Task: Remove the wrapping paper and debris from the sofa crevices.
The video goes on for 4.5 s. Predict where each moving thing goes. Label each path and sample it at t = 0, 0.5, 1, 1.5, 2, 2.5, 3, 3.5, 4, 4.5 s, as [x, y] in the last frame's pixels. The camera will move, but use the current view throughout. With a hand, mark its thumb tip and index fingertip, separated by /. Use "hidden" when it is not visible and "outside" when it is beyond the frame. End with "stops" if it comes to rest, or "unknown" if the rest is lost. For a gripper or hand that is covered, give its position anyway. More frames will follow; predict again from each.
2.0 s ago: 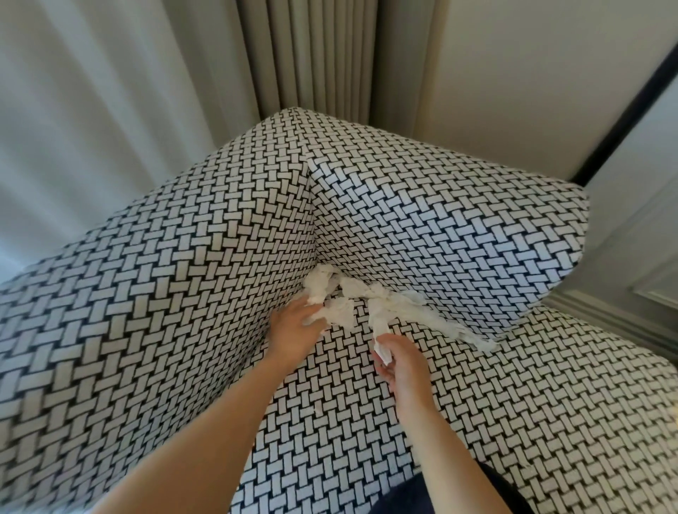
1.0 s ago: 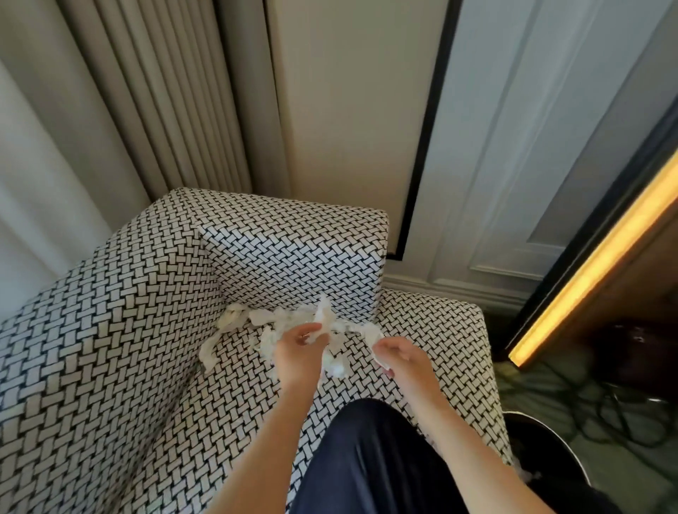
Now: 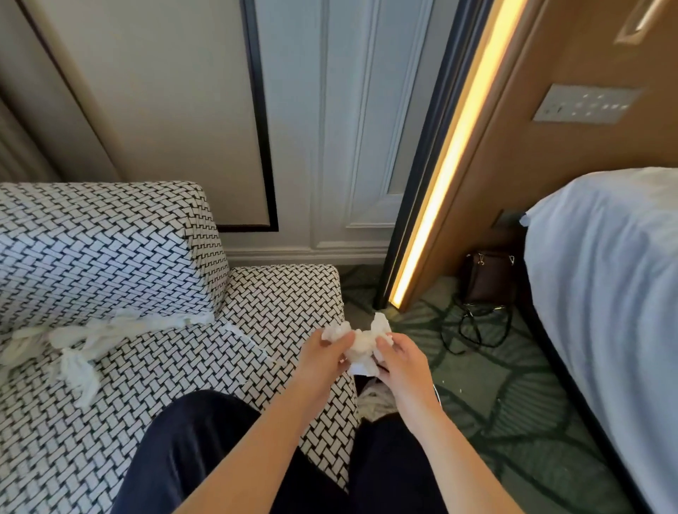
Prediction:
crumpled white tissue wad: [361, 343] [411, 359] [428, 352] [435, 361] [390, 397] [390, 397] hidden hidden hidden hidden
left hand: [353, 337]/[350, 330] [411, 363]/[404, 352] [399, 350]/[391, 339] [379, 363]/[381, 356] [378, 369]/[381, 361] [330, 348]/[335, 339] [170, 343]/[180, 333] [85, 394]/[95, 387] [92, 394]/[99, 372] [105, 392]/[90, 386]
right hand: [377, 337]/[373, 337] [435, 354]/[424, 356] [460, 359]/[451, 361] [445, 365]/[451, 361] [427, 368]/[438, 355] [384, 342]/[382, 340] [232, 339]/[235, 340] [227, 376]/[241, 347] [218, 371]/[238, 347] [217, 374]/[236, 362]

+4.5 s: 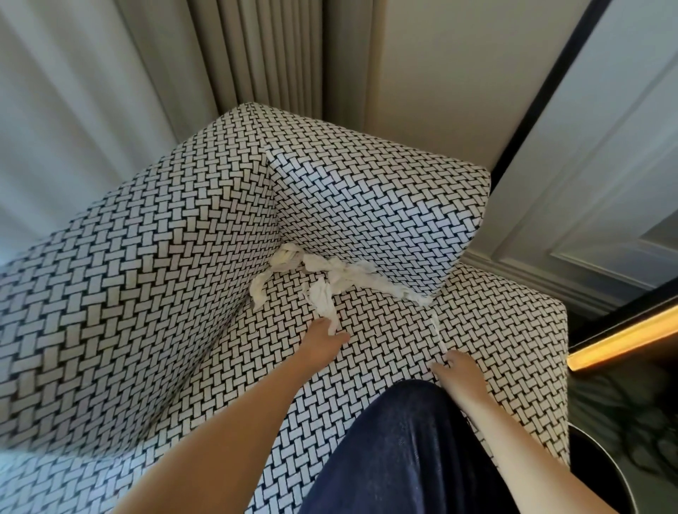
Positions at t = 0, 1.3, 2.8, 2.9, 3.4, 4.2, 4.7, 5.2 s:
small twisted white tissue: [322, 302] [577, 399] hidden hidden hidden hidden hidden hidden
left hand: [348, 331]/[329, 315] [606, 413]/[605, 397] [649, 453]/[647, 439] [646, 449]/[643, 437] [524, 362]/[532, 357] [272, 296]/[269, 289] [293, 338]/[270, 297] [294, 342]/[277, 304]
right hand: [433, 363]/[444, 359] [578, 405]/[584, 386] outside outside [603, 365]/[586, 354] [315, 290]/[313, 289] [265, 296]/[260, 286] [254, 290]/[252, 286]

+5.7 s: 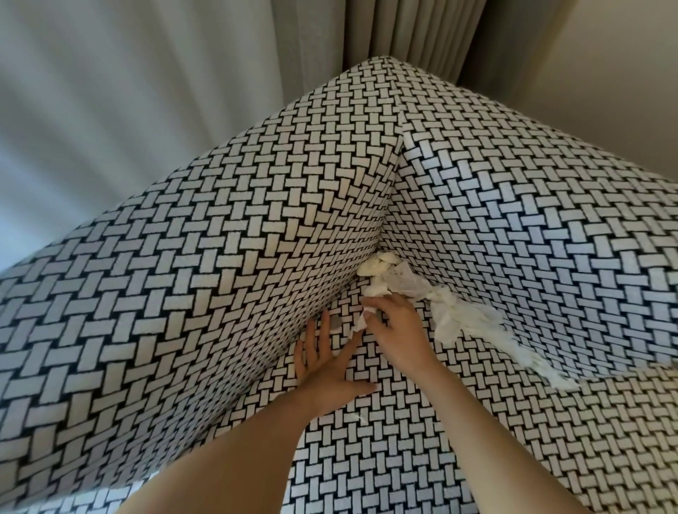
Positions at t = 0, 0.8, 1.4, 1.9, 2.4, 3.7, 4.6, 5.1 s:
wide white tissue sheet: [374, 290] [394, 335] [394, 335] [394, 335] [394, 335] [394, 335] [394, 335] [401, 351]
long twisted white tissue: [459, 315] [459, 315] [478, 318] [471, 314] [465, 305] [444, 300] [463, 316] [463, 316]
left hand: [376, 385]/[360, 323] [375, 386]/[359, 326] [375, 385]/[359, 326] [375, 386]/[359, 325] [374, 386]/[358, 325] [375, 387]/[358, 325] [375, 385]/[358, 322] [372, 379]/[369, 341]
right hand: [366, 312]/[358, 300] [427, 334]/[425, 315] [464, 329]/[462, 315] [418, 327]/[440, 302] [454, 317]/[445, 309] [459, 303]/[456, 297] [400, 350]/[400, 313] [422, 381]/[420, 374]

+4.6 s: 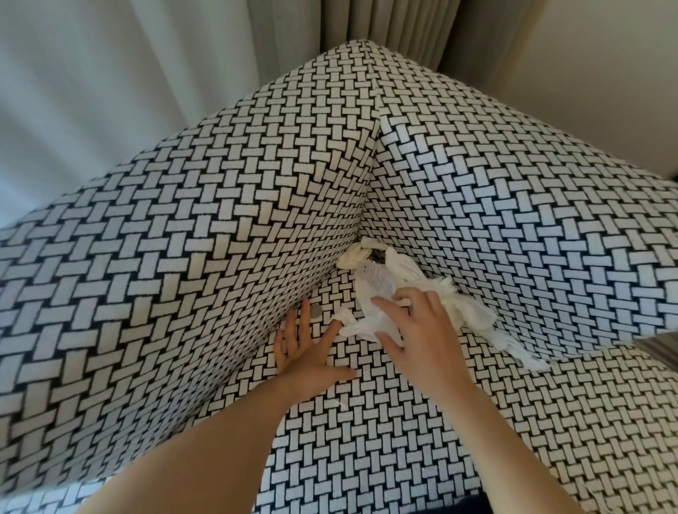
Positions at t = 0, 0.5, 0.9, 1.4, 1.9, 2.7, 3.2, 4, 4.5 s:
printed paper receipt: [374, 280] [374, 280] [370, 326] [379, 348] [416, 356] outside outside hidden hidden
wide white tissue sheet: [370, 322] [380, 337] [374, 372] [388, 397] [416, 408] [384, 363] stops
left hand: [355, 372]/[338, 310] [352, 365]/[349, 328] [342, 319]/[348, 313] [348, 349]/[353, 327] [390, 381]/[383, 365] outside outside outside outside
right hand: [379, 335]/[379, 299] [400, 366]/[399, 358] [402, 397]/[399, 388] [409, 414]/[412, 376] [470, 428]/[463, 414] outside outside outside outside

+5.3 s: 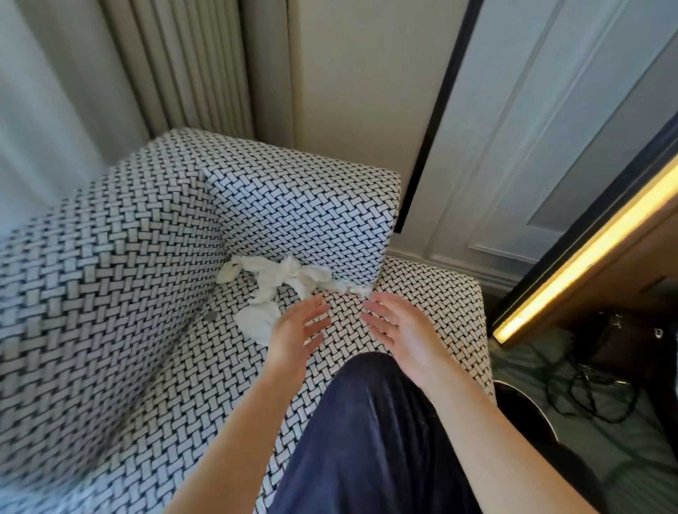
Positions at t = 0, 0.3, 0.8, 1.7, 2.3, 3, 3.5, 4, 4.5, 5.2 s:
wide white tissue sheet: [257, 321] [257, 321] [262, 328] [311, 324] [322, 328] [322, 328] [324, 327] [325, 304] [483, 352] [584, 425]
torn white tissue piece: hidden hidden hidden hidden hidden [288, 294] [278, 323] [274, 339] [397, 299] [519, 379]
left hand: [315, 304]/[324, 297] [237, 347]/[246, 339] [212, 346]/[222, 338] [234, 349]/[243, 340] [281, 280]/[263, 275] [262, 311]/[273, 304] [255, 353]/[257, 345] [271, 342]/[277, 339] [387, 308]/[392, 307] [519, 378]/[510, 375]
right hand: [376, 298]/[366, 295] [293, 322]/[290, 323] [277, 356]/[286, 360] [300, 325]/[309, 298] [315, 311]/[320, 298] [315, 310]/[326, 299] [318, 312]/[325, 297] [333, 308]/[331, 300] [499, 343]/[480, 339] [584, 422]/[591, 415]

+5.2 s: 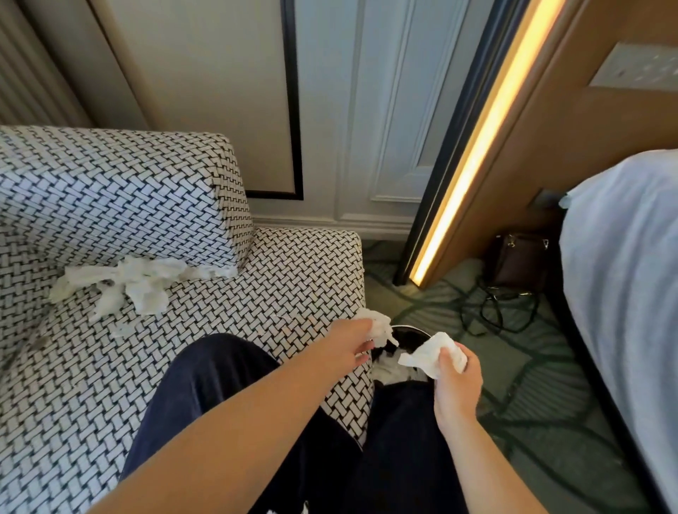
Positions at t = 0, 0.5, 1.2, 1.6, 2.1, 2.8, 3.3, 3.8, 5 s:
wide white tissue sheet: [434, 355] [433, 351] [399, 367] hidden hidden hidden hidden hidden hidden
torn white tissue piece: [375, 326] [395, 372] hidden hidden hidden hidden hidden hidden hidden
left hand: [372, 326]/[370, 324] [392, 336]/[389, 324] [370, 333]/[373, 330] [302, 289]/[311, 281] [138, 288]/[150, 286] [60, 348]/[71, 347] [70, 346]/[83, 342] [75, 333]/[89, 326] [98, 320]/[99, 302]
right hand: [442, 351]/[449, 343] [444, 345]/[450, 340] [435, 340]/[440, 334] [374, 301]/[370, 296] [166, 284]/[169, 282] [116, 331]/[121, 311] [121, 332]/[135, 306] [123, 329]/[146, 299] [161, 293]/[167, 284]

